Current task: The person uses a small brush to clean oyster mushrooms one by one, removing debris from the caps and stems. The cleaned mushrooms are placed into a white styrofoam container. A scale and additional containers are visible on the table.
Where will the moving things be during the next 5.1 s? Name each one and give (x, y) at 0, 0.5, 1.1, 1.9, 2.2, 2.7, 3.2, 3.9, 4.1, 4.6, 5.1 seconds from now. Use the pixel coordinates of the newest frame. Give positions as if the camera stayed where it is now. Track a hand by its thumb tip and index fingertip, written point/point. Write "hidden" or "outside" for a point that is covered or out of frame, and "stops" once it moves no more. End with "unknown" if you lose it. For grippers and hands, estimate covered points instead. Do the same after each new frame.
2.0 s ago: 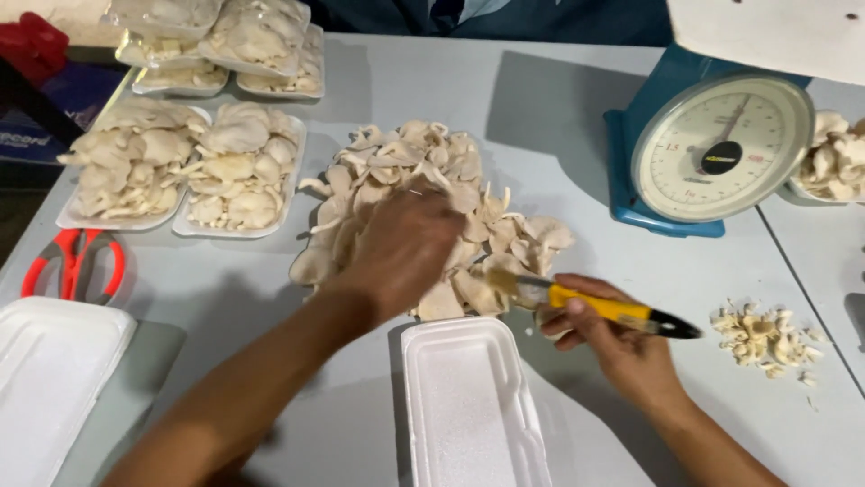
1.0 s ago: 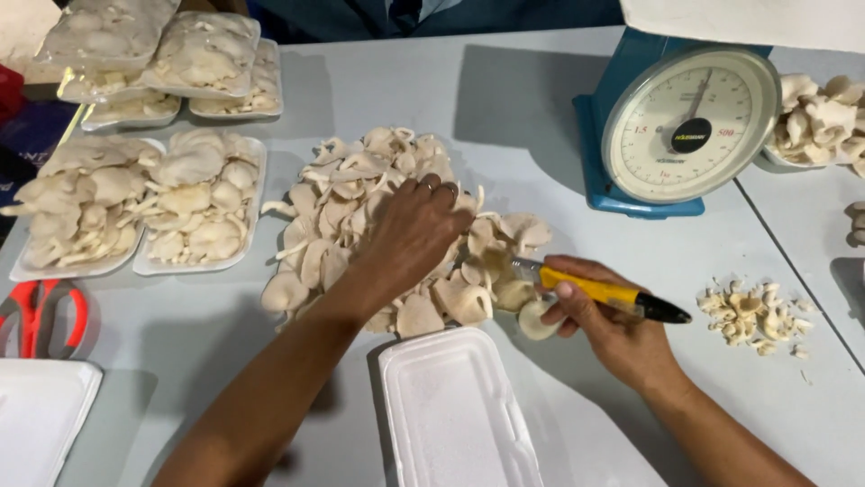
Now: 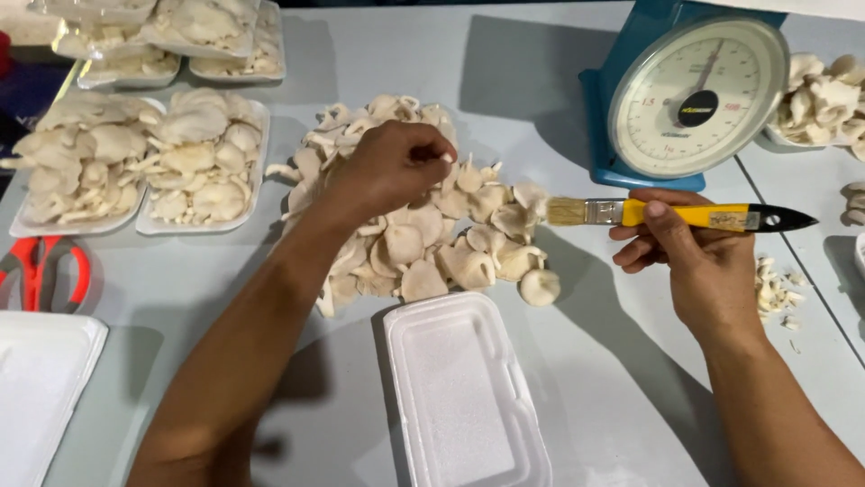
yellow-handled brush: (680, 215) (675, 220) (663, 217) (660, 224) (613, 274) (619, 275) (649, 258) (634, 254) (632, 255) (651, 253) (629, 282)
small oyster mushroom: hidden hidden hidden (464, 288) hidden hidden hidden (456, 338) stops
small oyster mushroom: hidden hidden hidden hidden hidden hidden hidden hidden hidden (456, 266) (458, 312)
left hand: (446, 169)/(454, 164) (442, 191)/(452, 181) (506, 139)/(505, 149) (453, 271)/(461, 271) (453, 288)/(465, 286) (447, 292)/(457, 298) (438, 360)/(449, 380) (486, 145)/(486, 160) (483, 148)/(484, 162) (441, 275)/(457, 275) (431, 322)/(430, 327)
right hand: (651, 201)/(633, 196) (644, 207)/(626, 199) (636, 209)/(619, 200) (633, 211)/(614, 207) (599, 273)/(575, 262) (605, 272)/(582, 255) (610, 252)/(596, 243) (594, 252)/(584, 244) (595, 255)/(583, 246) (622, 245)/(601, 237) (594, 276)/(579, 256)

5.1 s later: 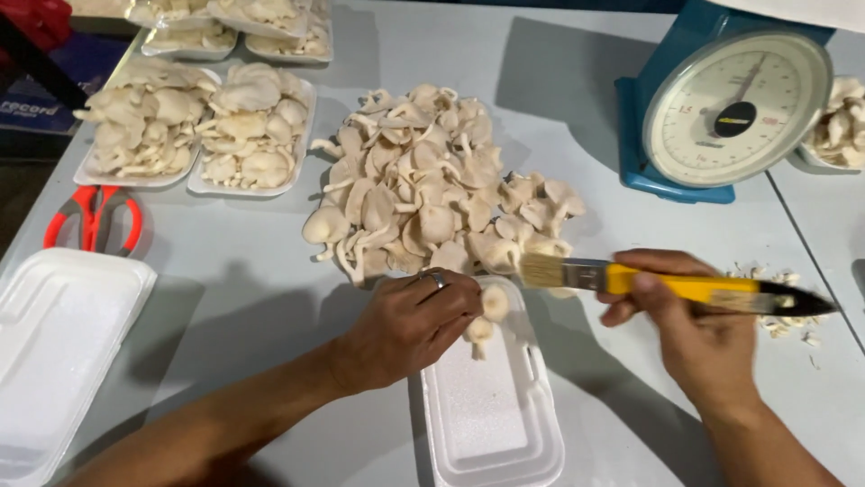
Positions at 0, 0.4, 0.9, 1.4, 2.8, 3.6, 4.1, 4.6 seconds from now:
yellow-handled brush: (672, 287) (659, 299) (664, 290) (652, 290) (673, 258) (679, 234) (695, 230) (703, 229)
small oyster mushroom: (493, 303) (487, 304) (480, 330) (474, 360) stops
small oyster mushroom: hidden hidden hidden hidden (505, 304) (444, 342) stops
left hand: (472, 307)/(472, 311) (464, 306)/(464, 313) (434, 333)/(469, 345) (444, 298)/(461, 305) (482, 297)/(488, 326) (488, 266)/(482, 262) (544, 193)/(543, 201) (556, 190)/(559, 193)
right hand: (637, 278)/(622, 258) (622, 298)/(599, 283) (625, 287)/(607, 270) (609, 286)/(595, 275) (637, 250)/(624, 251) (650, 223)/(646, 216) (675, 222)/(669, 213) (682, 221)/(675, 214)

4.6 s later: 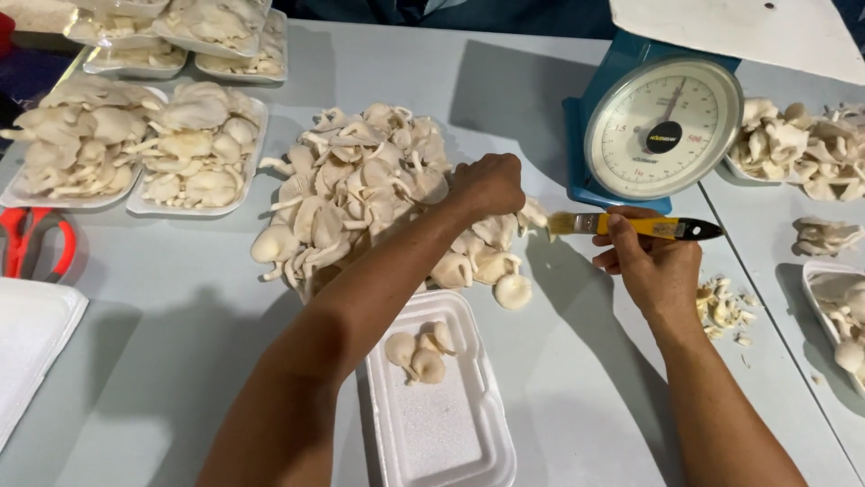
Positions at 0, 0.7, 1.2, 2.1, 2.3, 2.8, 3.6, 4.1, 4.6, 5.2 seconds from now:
yellow-handled brush: (634, 226) (630, 225) (624, 230) (638, 232) (638, 233) (639, 232) (645, 228) (638, 232) (651, 230) (641, 237)
left hand: (507, 194)/(511, 198) (462, 196)/(469, 196) (465, 252)/(470, 252) (427, 257)/(461, 259) (441, 247)/(451, 258) (427, 282)/(433, 294) (405, 295)/(399, 310) (453, 198)/(469, 199) (455, 169)/(484, 165) (470, 183)/(477, 200)
right hand: (615, 218)/(610, 213) (610, 214)/(602, 215) (597, 220)/(590, 217) (603, 220)/(597, 218) (602, 219)/(596, 219) (601, 219)/(595, 218) (615, 212)/(606, 211) (607, 219)/(601, 209) (618, 217)/(611, 208) (608, 227)/(601, 218)

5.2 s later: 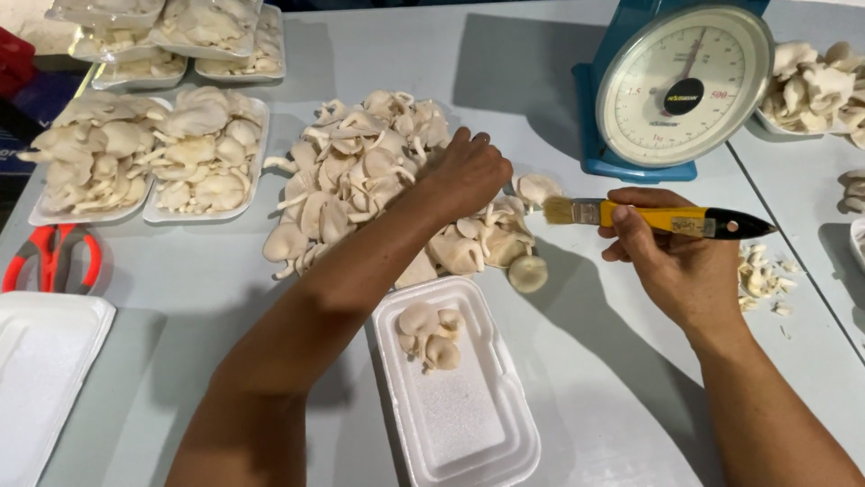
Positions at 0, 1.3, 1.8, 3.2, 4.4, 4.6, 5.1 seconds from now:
yellow-handled brush: (657, 218) (656, 227) (621, 241) (606, 260) stops
small oyster mushroom: hidden (468, 364) (474, 364) (459, 337) stops
broad oyster mushroom: hidden hidden hidden hidden (440, 254) (447, 323) (442, 357)
left hand: (472, 170)/(482, 187) (431, 343)/(477, 326) (482, 364)/(465, 353) (377, 198)/(390, 182) (418, 253)/(429, 263) (426, 306)/(428, 322) (406, 361)/(419, 361)
right hand: (619, 210)/(612, 199) (611, 216)/(605, 204) (585, 239)/(576, 227) (566, 259)/(559, 250) stops

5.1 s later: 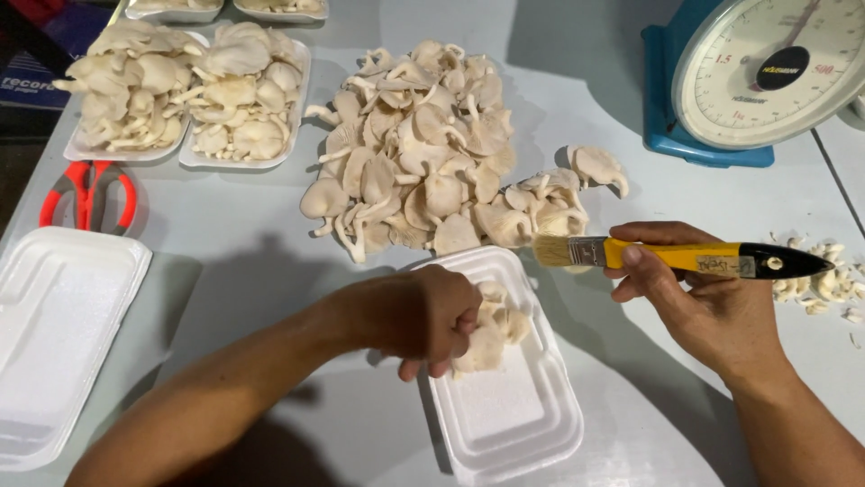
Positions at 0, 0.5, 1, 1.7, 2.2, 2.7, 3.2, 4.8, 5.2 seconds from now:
yellow-handled brush: (680, 257) (684, 258) (691, 258) (690, 259) (687, 261) (688, 260) (687, 258) (709, 253) (702, 256)
left hand: (440, 348)/(453, 348) (436, 218)/(432, 234) (403, 190)/(434, 205) (393, 223)/(436, 220) (411, 224)/(412, 243) (456, 254)/(442, 229) (430, 194)/(456, 176) (458, 303)/(470, 324) (500, 329)/(470, 324)
right hand: (624, 251)/(614, 236) (632, 252)/(621, 238) (639, 250)/(627, 233) (636, 253)/(628, 235) (634, 256)/(623, 238) (632, 255)/(625, 239) (633, 252)/(625, 238) (648, 244)/(638, 229) (642, 249)/(633, 233)

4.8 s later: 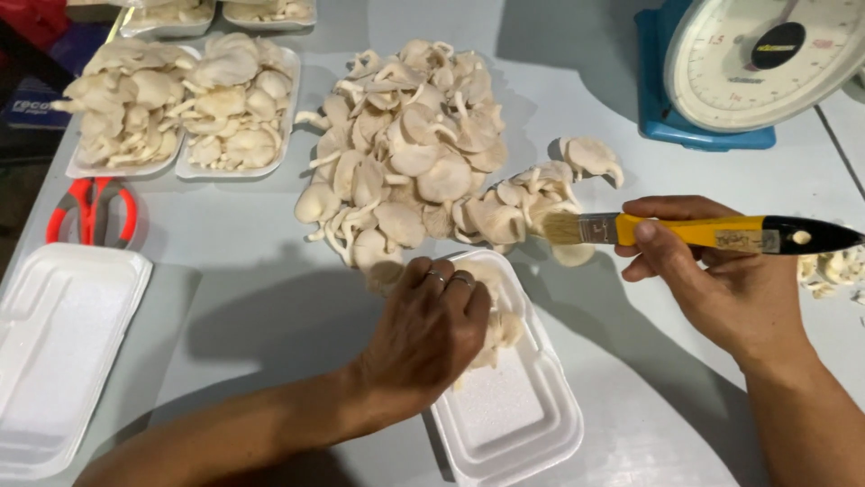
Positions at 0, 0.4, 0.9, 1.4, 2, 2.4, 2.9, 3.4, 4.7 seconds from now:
yellow-handled brush: (703, 231) (696, 235) (628, 288) (637, 243) (657, 261) (636, 251) (658, 216) (646, 251) (652, 234)
white styrofoam tray: (495, 368) (495, 368) (485, 371) (448, 382) stops
cream oyster mushroom: (480, 281) (486, 291) (473, 311) stops
left hand: (452, 294)/(465, 314) (496, 319)/(465, 314) (371, 280)/(397, 290) (374, 253)/(404, 269) (426, 221)/(461, 218) (448, 213)/(473, 200) (454, 211)/(507, 204) (417, 181)/(412, 196) (474, 242)/(501, 241)
right hand: (639, 226)/(631, 211) (634, 230)/(625, 215) (584, 293)/(574, 280) (602, 240)/(595, 214) (610, 263)/(598, 238) (595, 244)/(580, 229) (628, 210)/(619, 187) (612, 251)/(595, 239) (613, 230)/(604, 207)

